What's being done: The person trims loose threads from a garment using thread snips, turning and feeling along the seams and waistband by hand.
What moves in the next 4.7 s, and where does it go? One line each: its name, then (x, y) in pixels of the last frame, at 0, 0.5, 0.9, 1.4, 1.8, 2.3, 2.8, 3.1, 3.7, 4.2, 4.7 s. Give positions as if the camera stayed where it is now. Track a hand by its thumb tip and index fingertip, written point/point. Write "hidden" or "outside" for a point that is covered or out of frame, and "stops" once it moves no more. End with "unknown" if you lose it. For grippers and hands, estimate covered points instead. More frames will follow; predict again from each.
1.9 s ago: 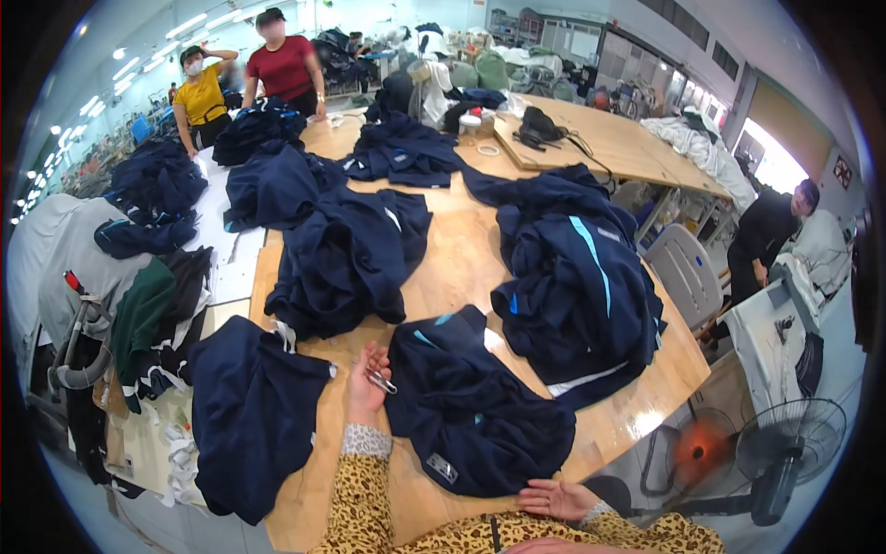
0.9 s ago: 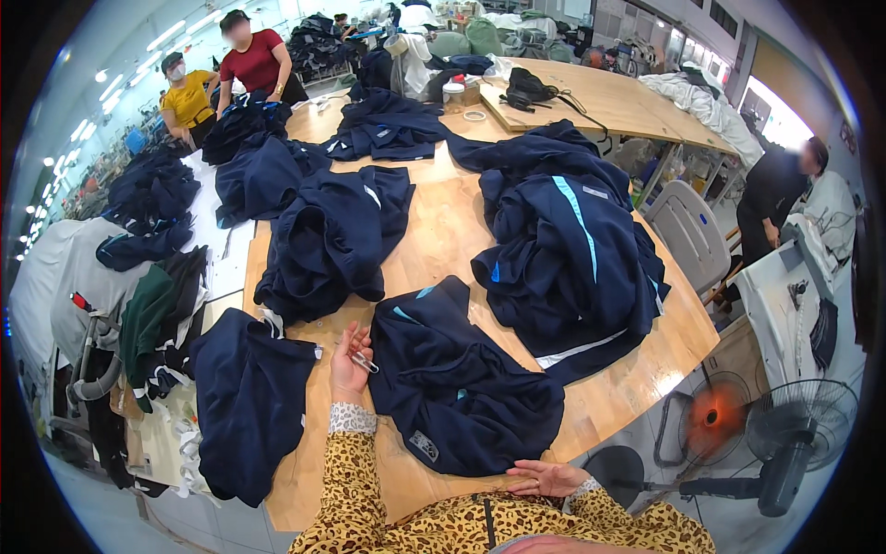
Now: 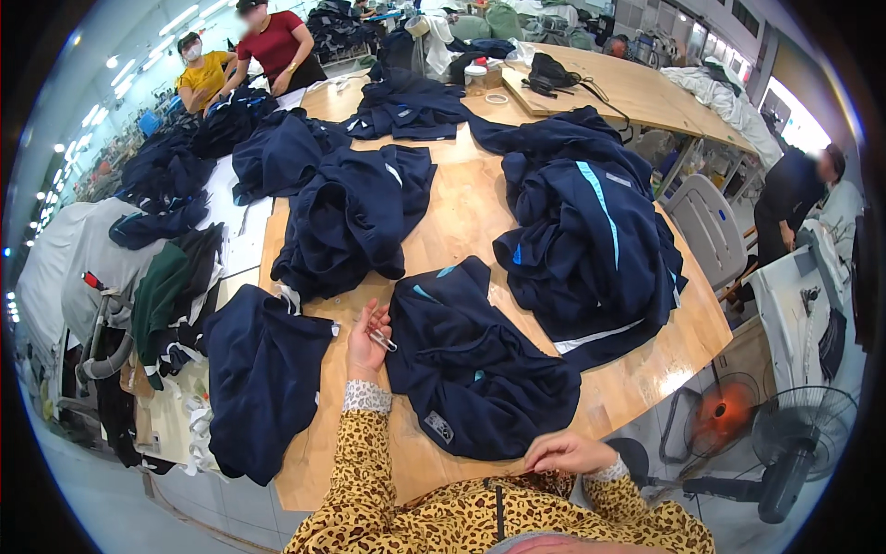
metal thread snips: (382, 339) (386, 338) (385, 334) (384, 340) (378, 335) (420, 356) (469, 378) (470, 380) (476, 384) (529, 408) (533, 432)
left hand: (363, 307)/(375, 299) (367, 305)/(380, 298) (367, 301)/(381, 294) (366, 307)/(379, 299) (360, 303)/(376, 296) (494, 360)/(494, 352) (480, 377)/(479, 372) (482, 379)/(479, 373) (486, 380)/(485, 376) (531, 410)/(535, 404) (530, 432)/(536, 423)
right hand: (538, 466)/(528, 467) (566, 553)/outside (532, 510)/(521, 526) outside/(566, 552) (623, 471)/(619, 471) (579, 395)/(577, 390) (551, 394)/(554, 389) (573, 396)/(574, 391) (606, 377)/(606, 377) (588, 395)/(589, 392) (578, 409)/(573, 413)

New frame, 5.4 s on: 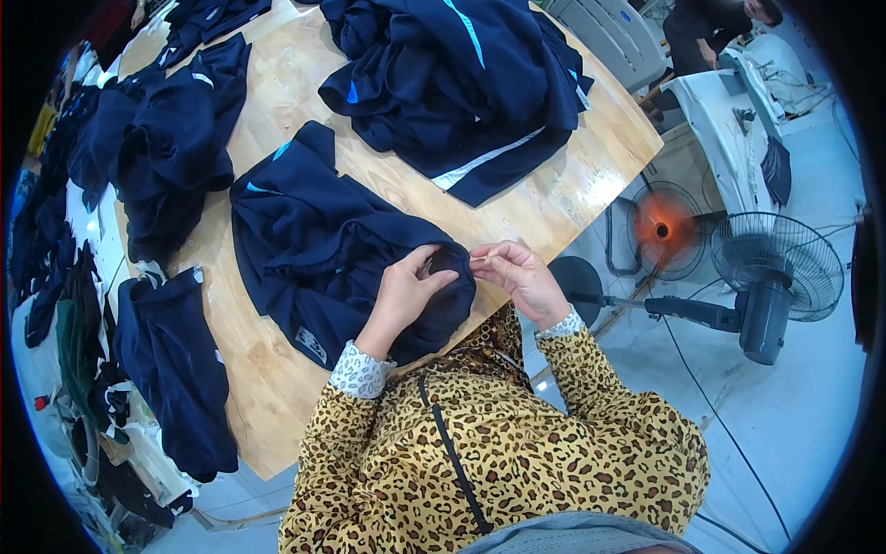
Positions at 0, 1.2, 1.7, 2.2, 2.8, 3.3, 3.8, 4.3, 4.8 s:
metal thread snips: (426, 267) (439, 263) hidden hidden hidden hidden hidden (447, 255) (428, 279)
left hand: (452, 275)/(437, 248) (450, 272)/(440, 237) (447, 262)/(441, 252) (447, 259)/(446, 264) (449, 257)/(444, 267) (449, 259)/(444, 267) (453, 259)/(449, 259) (459, 262)/(454, 260) (437, 265)/(432, 256)
right hand: (495, 254)/(489, 258) (472, 252)/(466, 244) (458, 264)/(455, 250) (459, 261)/(458, 258) (480, 247)/(474, 251) (472, 259)/(473, 246) (470, 259)/(470, 257) (472, 264)/(474, 253) (457, 272)/(451, 250)

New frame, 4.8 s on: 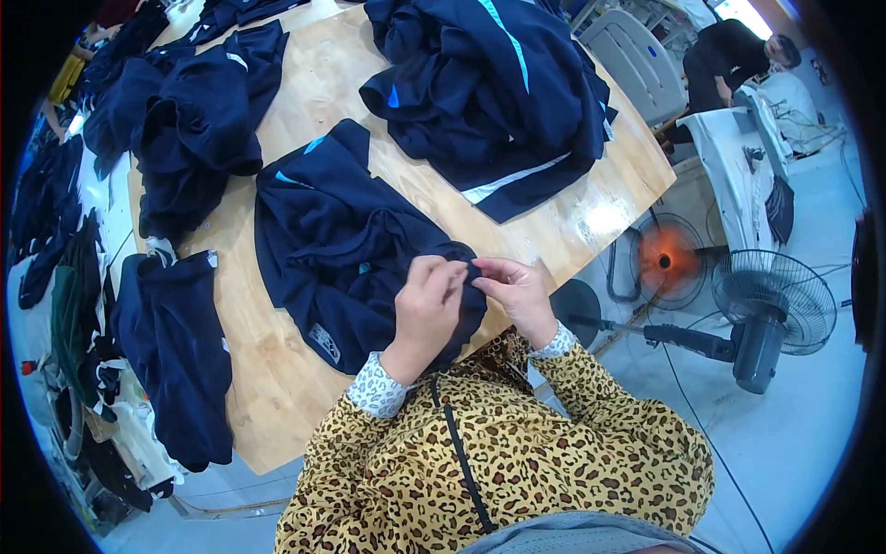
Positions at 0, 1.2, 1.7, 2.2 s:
metal thread snips: (451, 287) hidden (454, 270) (436, 265)
left hand: (462, 274)/(458, 265) (479, 276)/(473, 275) (465, 261)/(464, 262) (452, 250)/(462, 254)
right hand: (476, 283)/(473, 262) (485, 271)/(483, 268) (497, 262)/(498, 261) (487, 257)/(487, 257)

